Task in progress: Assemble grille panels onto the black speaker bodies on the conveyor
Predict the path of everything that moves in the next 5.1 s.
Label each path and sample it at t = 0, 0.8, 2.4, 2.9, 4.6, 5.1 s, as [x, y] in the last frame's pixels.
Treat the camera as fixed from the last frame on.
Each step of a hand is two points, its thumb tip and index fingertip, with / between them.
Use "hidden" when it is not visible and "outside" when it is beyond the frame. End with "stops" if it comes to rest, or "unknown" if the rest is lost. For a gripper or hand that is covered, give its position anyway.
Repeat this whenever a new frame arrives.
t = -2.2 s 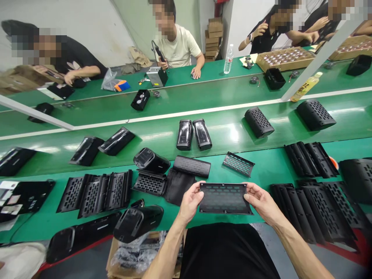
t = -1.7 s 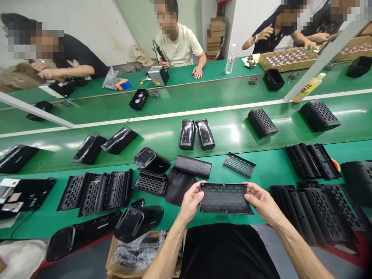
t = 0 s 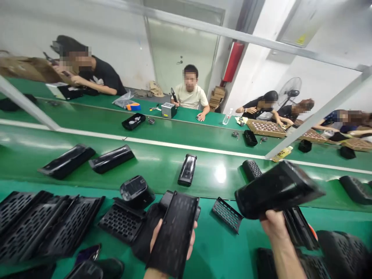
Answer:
black speaker body: [278, 191] [215, 243] [247, 245] [226, 239] [237, 174] [244, 173]
black perforated grille panel: [174, 234] [205, 248] [236, 272] [223, 256] [238, 173] [245, 171]
black perforated grille panel: [227, 214] [227, 214] [227, 214] [227, 214] [227, 214] [224, 233]
left hand: [165, 215]/[195, 220] [194, 268]/[210, 224] [203, 234]/[219, 226] [203, 247]/[198, 209] [196, 218]/[195, 220] [164, 241]/[164, 243]
right hand: [255, 197]/[253, 182] [225, 254]/[229, 206] [227, 272]/[234, 225] [246, 261]/[251, 219] [252, 174]/[246, 178] [230, 223]/[226, 223]

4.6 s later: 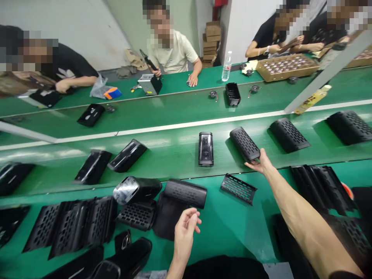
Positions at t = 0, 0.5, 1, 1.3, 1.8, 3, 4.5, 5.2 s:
black speaker body: [245, 146] [274, 144] stops
black perforated grille panel: [246, 143] [276, 142] stops
black perforated grille panel: [238, 188] [233, 211] [233, 207] [233, 207] [233, 207] [235, 237] [228, 238] [228, 227]
black mesh fabric sheet: hidden [174, 215] [204, 254] [226, 247] [235, 224] [237, 246] [229, 248] [228, 233]
left hand: [196, 213]/[197, 212] [175, 227]/[175, 228] [195, 245]/[196, 249] [219, 239]/[218, 244] [229, 209]/[230, 221] [215, 235]/[210, 232] [204, 245]/[204, 235] [200, 231]/[203, 224]
right hand: [262, 145]/[255, 150] [240, 200]/[236, 199] [209, 269]/[202, 246] [232, 252]/[227, 229] [240, 220]/[240, 217] [256, 236]/[253, 227] [251, 238]/[248, 221] [251, 216]/[243, 207]

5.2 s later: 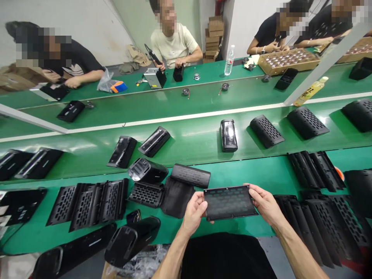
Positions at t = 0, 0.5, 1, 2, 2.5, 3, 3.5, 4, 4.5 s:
black speaker body: [228, 136] [228, 136] [226, 136] [216, 185] [218, 198] [226, 186] [241, 192] [240, 181] [230, 210]
black perforated grille panel: [229, 202] [213, 199] [195, 193] [205, 189] [214, 198] [225, 192] [235, 194] [244, 197] [230, 222]
black mesh fabric sheet: [229, 204] [213, 198] [194, 191] hidden hidden hidden hidden hidden hidden
left hand: [205, 202]/[206, 198] [202, 181]/[221, 191] [180, 181]/[204, 182] [192, 200]/[207, 177] [196, 220]/[210, 189] [200, 209]/[210, 179] [184, 223]/[183, 161] [208, 200]/[217, 180] [207, 232]/[202, 193]
right hand: [249, 189]/[243, 185] [229, 148]/[234, 145] [230, 130]/[232, 130] [209, 187]/[210, 152] [206, 199]/[210, 164] [230, 222]/[254, 192] [257, 226]/[269, 182] [233, 207]/[246, 169] [251, 224]/[252, 189]

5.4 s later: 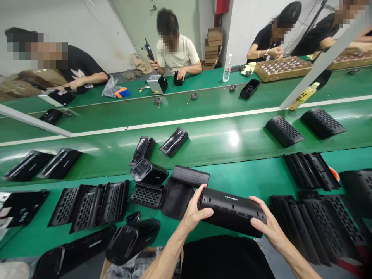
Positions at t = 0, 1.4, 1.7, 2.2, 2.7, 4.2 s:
black speaker body: [232, 211] [246, 137] stops
black perforated grille panel: [231, 222] [248, 135] stops
black perforated grille panel: hidden [326, 215] [338, 222] [231, 207] [229, 210] [234, 207]
black mesh fabric sheet: hidden hidden hidden [177, 202] [177, 208] [234, 216]
left hand: [210, 211]/[205, 185] [215, 199]/[213, 197] [216, 203]/[214, 201] [172, 214]/[172, 215] [182, 218]/[183, 222] [220, 204]/[214, 202]
right hand: [254, 219]/[250, 200] [321, 221]/[327, 227] [341, 226]/[341, 232] [233, 215]/[235, 219] [214, 219]/[212, 214] [251, 209]/[250, 209]

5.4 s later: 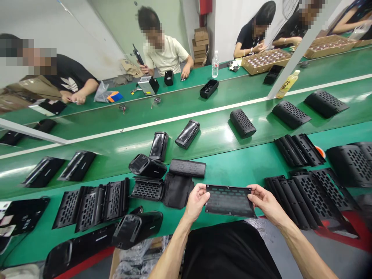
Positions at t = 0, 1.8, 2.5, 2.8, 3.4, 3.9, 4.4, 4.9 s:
black speaker body: [188, 134] [189, 131] [202, 172] [191, 188] [193, 184] [201, 183] [226, 171] [216, 180]
black perforated grille panel: [229, 200] [168, 176] [185, 183] [185, 197] [194, 196] [209, 195] [226, 193] [216, 192]
black mesh fabric sheet: [229, 201] [175, 179] hidden hidden hidden hidden hidden hidden
left hand: [209, 193]/[206, 190] [162, 185]/[173, 174] [184, 180]/[198, 165] [188, 189]/[202, 169] [192, 183]/[200, 168] [179, 185]/[178, 147] [197, 175]/[208, 164] [198, 189]/[195, 167]
right hand: [248, 193]/[246, 190] [192, 128]/[192, 131] [210, 174]/[216, 144] [208, 188]/[207, 156] [215, 199]/[231, 163] [235, 193]/[242, 164] [224, 187]/[229, 156] [236, 188]/[237, 157]

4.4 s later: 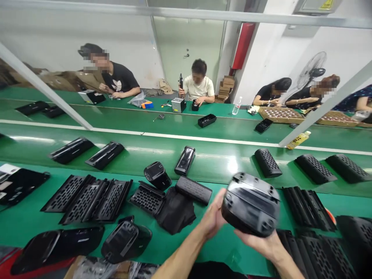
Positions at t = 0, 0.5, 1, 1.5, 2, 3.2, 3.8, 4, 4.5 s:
black speaker body: [251, 205] [237, 210] [240, 205] [233, 177] [234, 153] [239, 160] stops
black perforated grille panel: [247, 228] [236, 222] [239, 214] [234, 177] [235, 151] [240, 158] stops
black perforated grille panel: hidden hidden hidden hidden hidden [242, 223] [228, 226] stops
black mesh fabric sheet: hidden hidden hidden hidden hidden [180, 208] [180, 208] [181, 209] [217, 237]
left hand: [215, 199]/[225, 192] [214, 215]/[211, 191] [217, 205]/[213, 188] [214, 168]/[208, 162] [215, 188]/[211, 185] [184, 219]/[182, 220] [178, 222]/[179, 224] [183, 223]/[183, 228] [208, 216]/[206, 228]
right hand: [241, 221]/[249, 191] [250, 227]/[254, 194] [256, 217]/[255, 201] [244, 185]/[242, 184] [240, 159]/[240, 164] [245, 234]/[246, 240] [214, 232]/[214, 236] [211, 232]/[210, 232] [224, 232]/[224, 235]

